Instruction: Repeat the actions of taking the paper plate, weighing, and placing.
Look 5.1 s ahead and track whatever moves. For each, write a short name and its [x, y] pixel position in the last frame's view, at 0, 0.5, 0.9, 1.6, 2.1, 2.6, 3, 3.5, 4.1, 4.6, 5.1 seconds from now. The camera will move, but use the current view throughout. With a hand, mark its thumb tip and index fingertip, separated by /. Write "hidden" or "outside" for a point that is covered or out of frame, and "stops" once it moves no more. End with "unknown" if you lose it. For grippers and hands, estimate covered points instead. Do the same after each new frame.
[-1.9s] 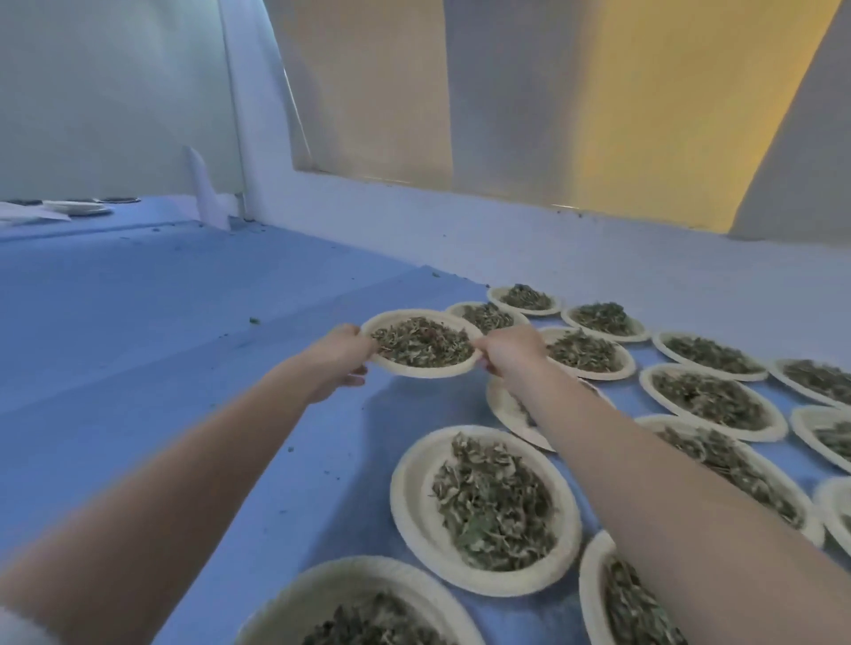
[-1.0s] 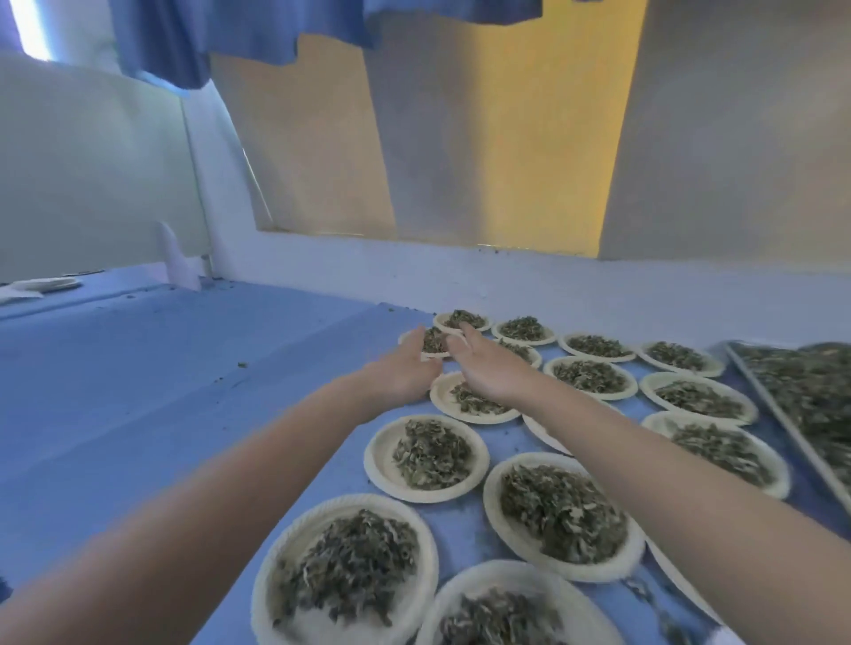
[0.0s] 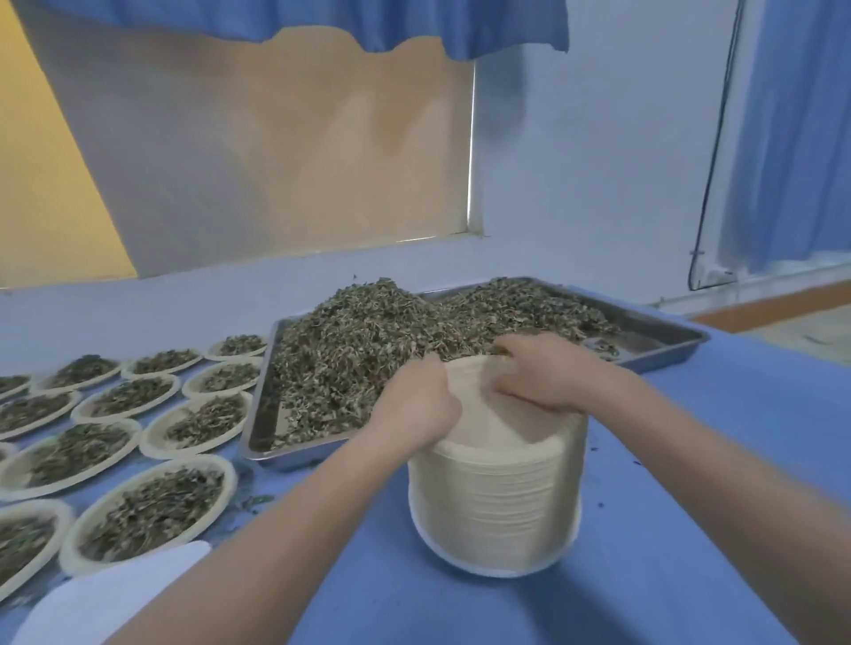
beige paper plate: [497, 406] [476, 374] [202, 458] [120, 611] [129, 614] stops
handful of dried leaves: hidden hidden hidden hidden hidden hidden hidden hidden hidden [295, 398] [103, 485]
left hand: [435, 395]/[438, 377] [392, 345]/[421, 339] [116, 441]/[140, 416] [25, 556]/[6, 543] outside outside [244, 420]/[263, 386] [263, 412]/[273, 393] [290, 427]/[295, 432] [255, 385]/[264, 395] [7, 437]/[63, 465]
right hand: [493, 373]/[492, 354] [506, 335]/[523, 335] [259, 386]/[279, 396] [144, 502]/[172, 484] [205, 451]/[201, 447] [145, 466]/[168, 437] [310, 400]/[339, 386] [276, 409]/[281, 413] [279, 459]/[297, 424] [287, 381]/[292, 380] [75, 489]/[59, 473]

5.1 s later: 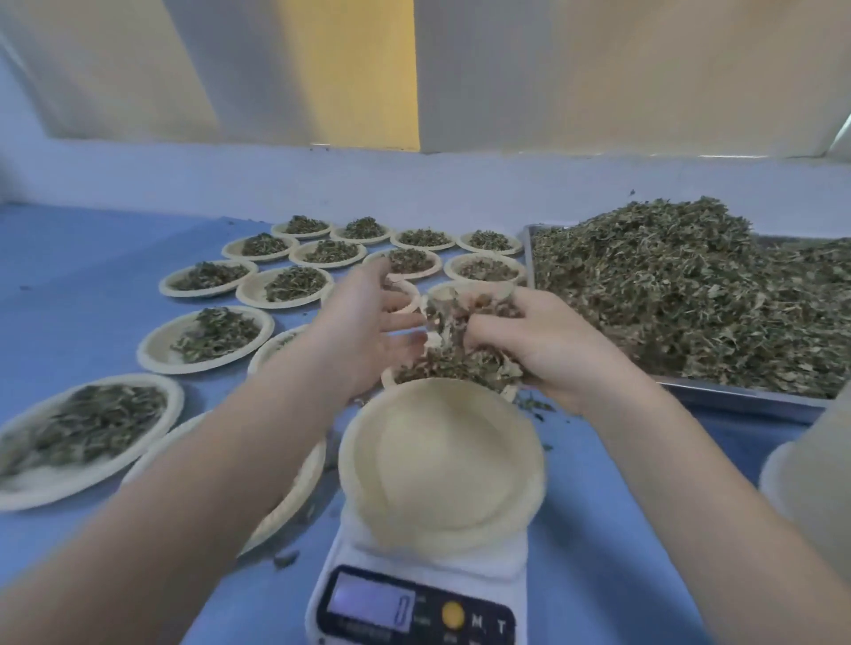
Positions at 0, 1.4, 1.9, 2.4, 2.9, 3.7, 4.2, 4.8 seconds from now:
handful of dried leaves: [465, 339] [446, 465] [446, 465] [446, 465] [446, 465] [446, 465] hidden hidden
handful of dried leaves: hidden hidden hidden hidden hidden [525, 294] [461, 449] hidden
left hand: [396, 266]/[418, 307] [309, 405]/[327, 362] [391, 296]/[406, 278] [372, 318]/[393, 305] [360, 314]/[381, 305] [357, 321]/[369, 316] stops
right hand: [454, 335]/[444, 315] [525, 342]/[524, 310] [536, 340]/[571, 341] [543, 346]/[552, 330] [547, 336]/[561, 354] [487, 260]/[491, 296] [409, 331]/[410, 345] [412, 359]/[400, 350]

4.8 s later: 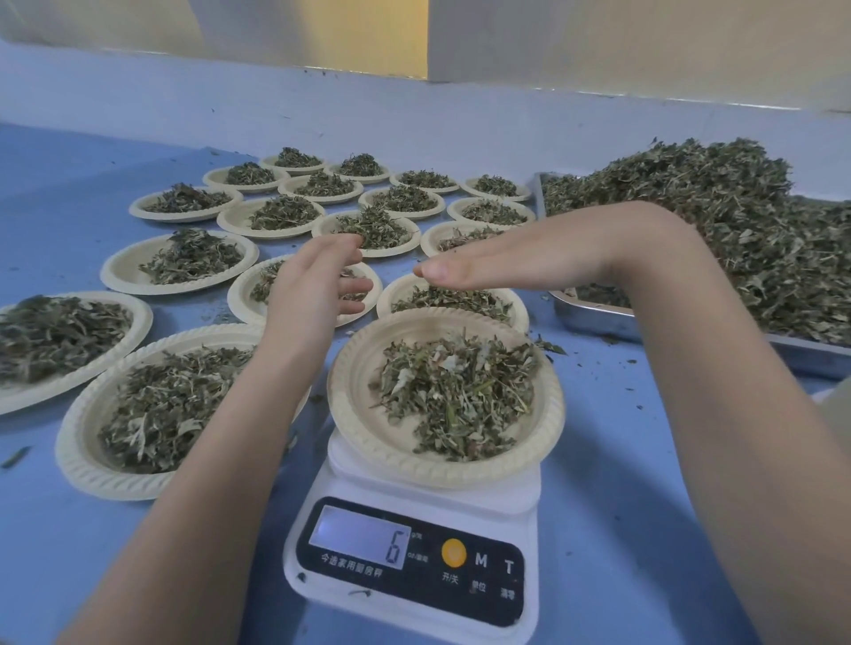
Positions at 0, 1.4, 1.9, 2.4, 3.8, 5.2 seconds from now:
beige paper plate: [445, 396] [445, 396] [445, 396] [445, 396] [445, 396] [46, 196]
left hand: [348, 235]/[360, 235] [363, 245]/[387, 245] [361, 247]/[384, 245] [355, 244]/[381, 242] [386, 309]/[367, 270] outside
right hand: [418, 266]/[402, 268] [563, 257]/[577, 253] [552, 260]/[549, 267] [564, 297]/[567, 298] [554, 266]/[536, 250] [110, 163]/[117, 173]

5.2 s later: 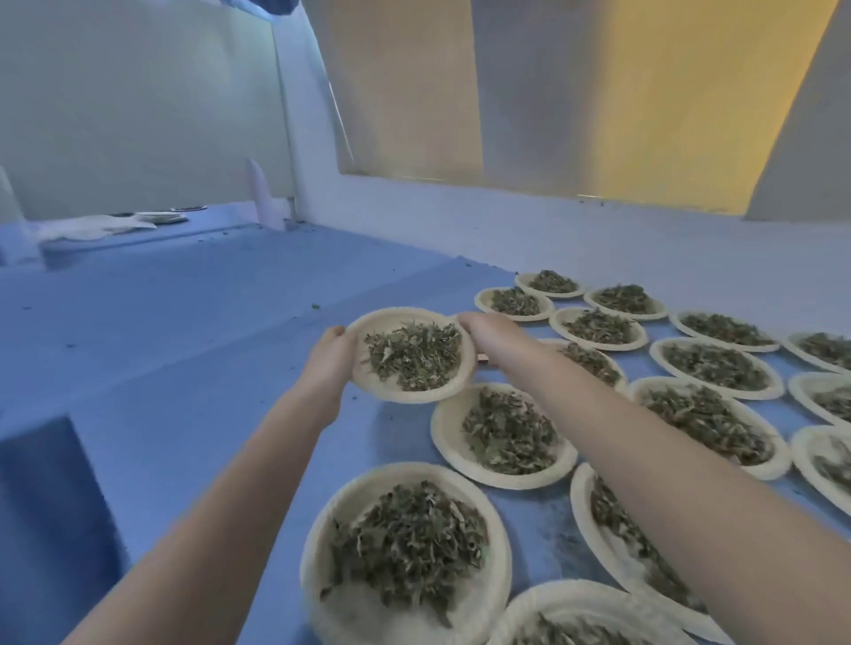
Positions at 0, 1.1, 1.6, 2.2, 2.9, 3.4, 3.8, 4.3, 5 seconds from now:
beige paper plate: [410, 354] [391, 374] stops
left hand: [350, 331]/[358, 331] [429, 307]/[406, 295] outside unknown
right hand: [460, 324]/[464, 334] [460, 314]/[473, 315] outside unknown

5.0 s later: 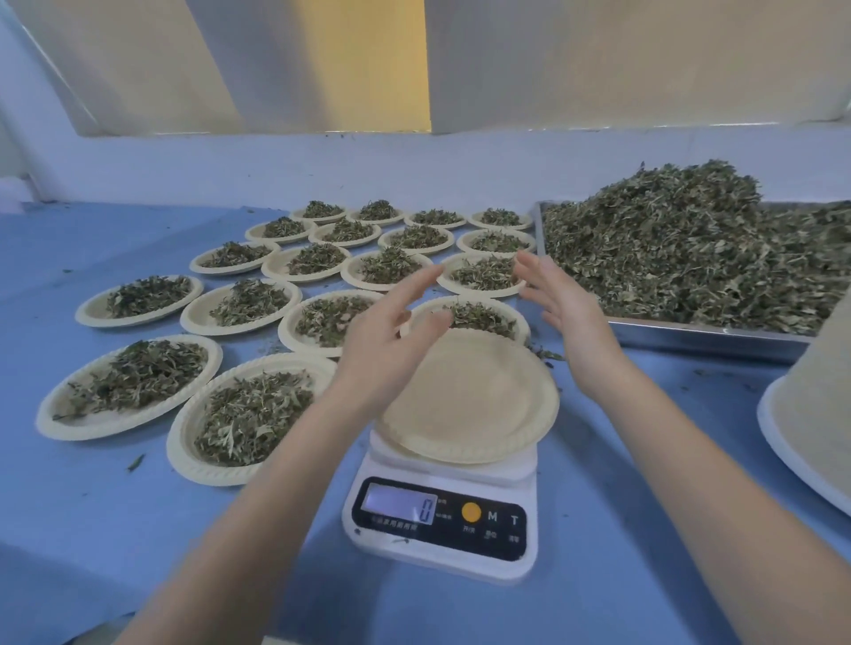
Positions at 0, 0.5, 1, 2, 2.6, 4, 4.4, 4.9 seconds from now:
handful of dried leaves: hidden hidden hidden [576, 262] [469, 381] stops
left hand: [446, 307]/[449, 258] [571, 290]/[585, 264] [568, 290]/[572, 288] [525, 244]/[528, 258] [366, 321]/[358, 296] [424, 288]/[425, 280] [423, 317]/[434, 316] [432, 277]/[435, 293]
right hand: [535, 258]/[509, 251] [628, 275]/[640, 266] [579, 283]/[585, 297] [554, 223]/[548, 215] [430, 396]/[410, 307] [582, 296]/[613, 318] [564, 295]/[579, 324] [601, 299]/[622, 304]

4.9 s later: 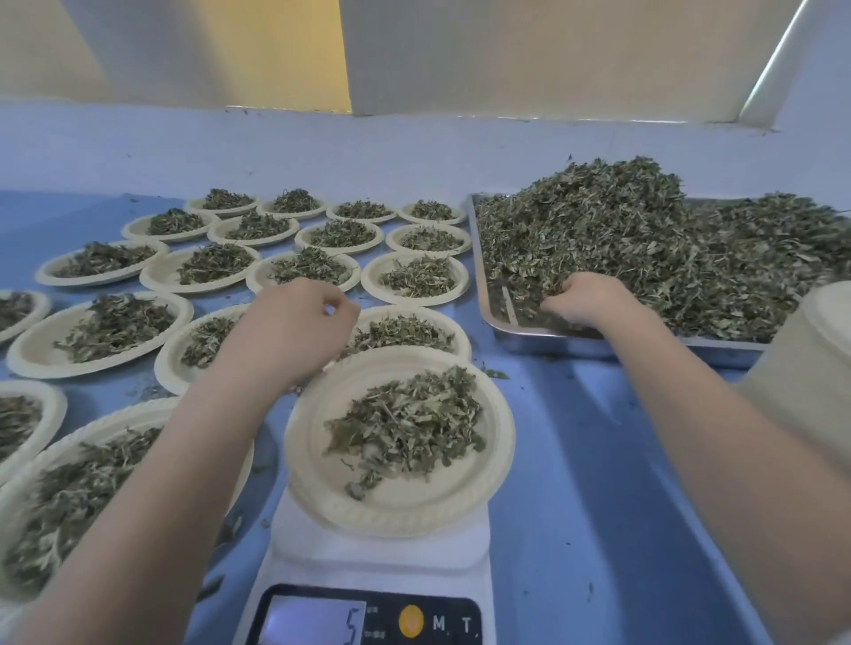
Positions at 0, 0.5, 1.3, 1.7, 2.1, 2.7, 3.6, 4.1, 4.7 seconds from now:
handful of dried leaves: hidden hidden hidden [555, 264] [406, 326] [393, 327] [383, 343] [363, 310] [397, 353]
left hand: [353, 293]/[358, 311] [371, 264]/[383, 274] [385, 287]/[393, 300] [388, 287]/[399, 300] [329, 296]/[353, 295] [309, 319]/[330, 307] [339, 339]/[358, 302] [409, 371]/[345, 282] [379, 383]/[377, 318]
right hand: [542, 304]/[562, 308] [525, 284]/[546, 245] [515, 242]/[539, 239] [559, 255]/[539, 248] [387, 258]/[383, 311] [360, 314]/[347, 309] [365, 295]/[349, 316] [326, 321]/[320, 285] [361, 295]/[350, 324]

